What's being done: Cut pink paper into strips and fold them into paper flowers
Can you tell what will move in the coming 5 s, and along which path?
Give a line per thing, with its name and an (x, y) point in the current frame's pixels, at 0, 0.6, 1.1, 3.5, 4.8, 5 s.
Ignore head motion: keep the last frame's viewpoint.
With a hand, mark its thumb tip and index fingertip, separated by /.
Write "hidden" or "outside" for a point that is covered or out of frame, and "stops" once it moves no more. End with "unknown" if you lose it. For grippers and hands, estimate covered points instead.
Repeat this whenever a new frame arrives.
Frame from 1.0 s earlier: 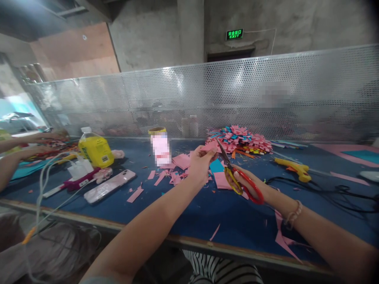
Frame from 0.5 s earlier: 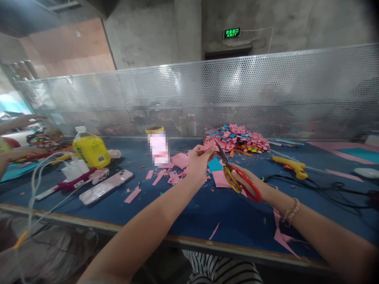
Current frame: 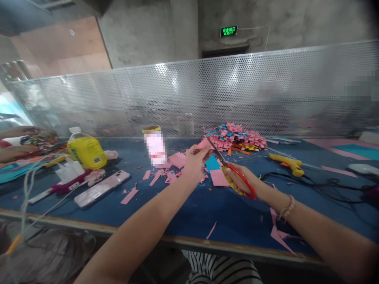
red and yellow scissors: (229, 170) (239, 173) (246, 181) (240, 174) (228, 174) (229, 172)
small pink paper piece: (204, 145) (207, 151) (222, 161) (212, 160) (214, 155) (215, 154)
left hand: (210, 147)/(205, 149) (210, 150)/(206, 152) (223, 161)/(222, 170) (209, 153)/(210, 157) (210, 150)/(211, 157) (211, 150)/(212, 157)
right hand: (221, 171)/(226, 176) (236, 169)/(239, 165) (226, 164)/(226, 165) (240, 175)/(244, 172) (223, 171)/(225, 177) (224, 169)/(225, 176)

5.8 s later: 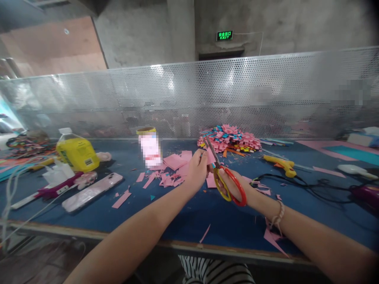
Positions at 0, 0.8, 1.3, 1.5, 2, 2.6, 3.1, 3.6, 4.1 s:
red and yellow scissors: (221, 174) (224, 175) (230, 184) stops
small pink paper piece: (210, 156) (210, 158) (217, 163) (218, 164) (218, 163) (220, 164) (221, 162) (220, 164) (220, 166)
left hand: (206, 153)/(208, 158) (208, 155)/(209, 161) (215, 162)/(215, 162) (216, 163)/(214, 163) (217, 167)/(218, 163) (220, 168)/(220, 163) (216, 166)/(217, 163) (219, 165)/(215, 164) (216, 165)/(217, 163)
right hand: (218, 170)/(219, 182) (228, 178)/(219, 172) (221, 167)/(223, 171) (221, 167)/(224, 171) (222, 167)/(226, 169) (224, 167)/(223, 165) (227, 162)/(227, 160) (225, 163)/(224, 162) (227, 166)/(224, 162)

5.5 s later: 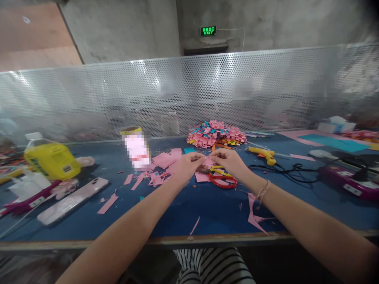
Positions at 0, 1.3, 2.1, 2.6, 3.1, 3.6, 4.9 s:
red and yellow scissors: (217, 177) (217, 177) (217, 177) (214, 176) (220, 164) (211, 167) (209, 168)
small pink paper piece: (208, 162) (208, 165) (205, 153) (194, 148) (188, 143) stops
left hand: (207, 159)/(207, 159) (207, 162)/(207, 164) (205, 158)/(201, 161) (199, 152)/(194, 153) (194, 149)/(191, 149) stops
right hand: (211, 159)/(210, 158) (210, 161)/(208, 161) (215, 164)/(217, 162) (216, 179)/(219, 176) (214, 163)/(218, 163) (206, 169)/(210, 170) (205, 168)/(206, 171)

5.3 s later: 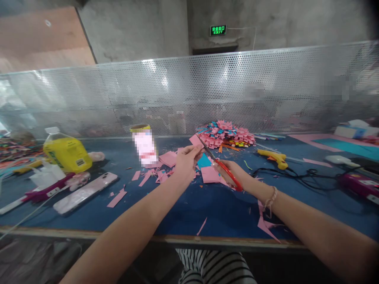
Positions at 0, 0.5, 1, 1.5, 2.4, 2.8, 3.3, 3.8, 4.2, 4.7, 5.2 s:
red and yellow scissors: (221, 166) (229, 171) stops
small pink paper piece: (197, 142) (210, 154) (220, 163) (219, 161) (215, 159) (216, 159) (217, 159) stops
left hand: (203, 147)/(199, 148) (215, 159)/(211, 159) (225, 168)/(222, 170) (221, 162)/(217, 167) (213, 161)/(213, 160) (219, 161)/(217, 160) (218, 159)/(217, 162) (181, 175)/(183, 171) (105, 184)/(106, 175) stops
right hand: (212, 165)/(216, 171) (225, 157)/(222, 153) (218, 162)/(217, 164) (221, 155)/(218, 160) (218, 161)/(220, 165) (216, 162)/(221, 165) (217, 163)/(221, 164) (224, 165)/(225, 165) stops

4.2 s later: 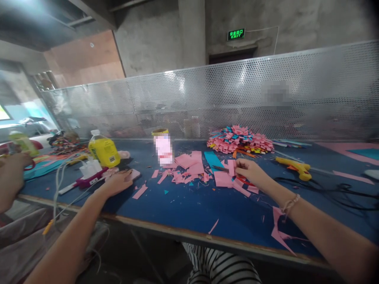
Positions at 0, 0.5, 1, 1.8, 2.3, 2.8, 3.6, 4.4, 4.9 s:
left hand: (131, 178)/(131, 170) (130, 178)/(132, 171) (131, 178)/(132, 172) (237, 172)/(231, 163) (229, 168)/(230, 164) (231, 168)/(227, 165) (223, 168)/(228, 161) (228, 164)/(225, 161) (229, 165)/(226, 161)
right hand: (236, 171)/(237, 171) (237, 170)/(237, 170) (237, 170)/(237, 170) (235, 169)/(236, 167) (233, 166)/(235, 166) (230, 168)/(232, 166) (236, 166)/(234, 163) (233, 163)/(233, 161) (232, 164)/(231, 161)

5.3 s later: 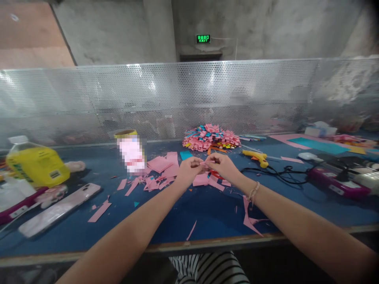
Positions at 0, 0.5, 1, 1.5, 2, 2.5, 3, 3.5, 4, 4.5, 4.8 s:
left hand: (207, 165)/(204, 163) (203, 162)/(201, 164) (201, 160)/(198, 162) (205, 165)/(203, 167) (204, 165)/(204, 166) (205, 165)/(203, 167) (202, 164)/(199, 163) (208, 168)/(207, 163) (206, 163)/(205, 161) (206, 161)/(204, 161) (209, 167)/(205, 158)
right hand: (206, 164)/(206, 164) (209, 160)/(208, 159) (208, 160)/(207, 159) (206, 159)/(208, 162) (206, 162)/(207, 162) (205, 163)/(206, 165) (205, 162)/(209, 166) (205, 164)/(211, 165) (208, 162)/(206, 158) (211, 164)/(204, 164) (214, 161)/(205, 161)

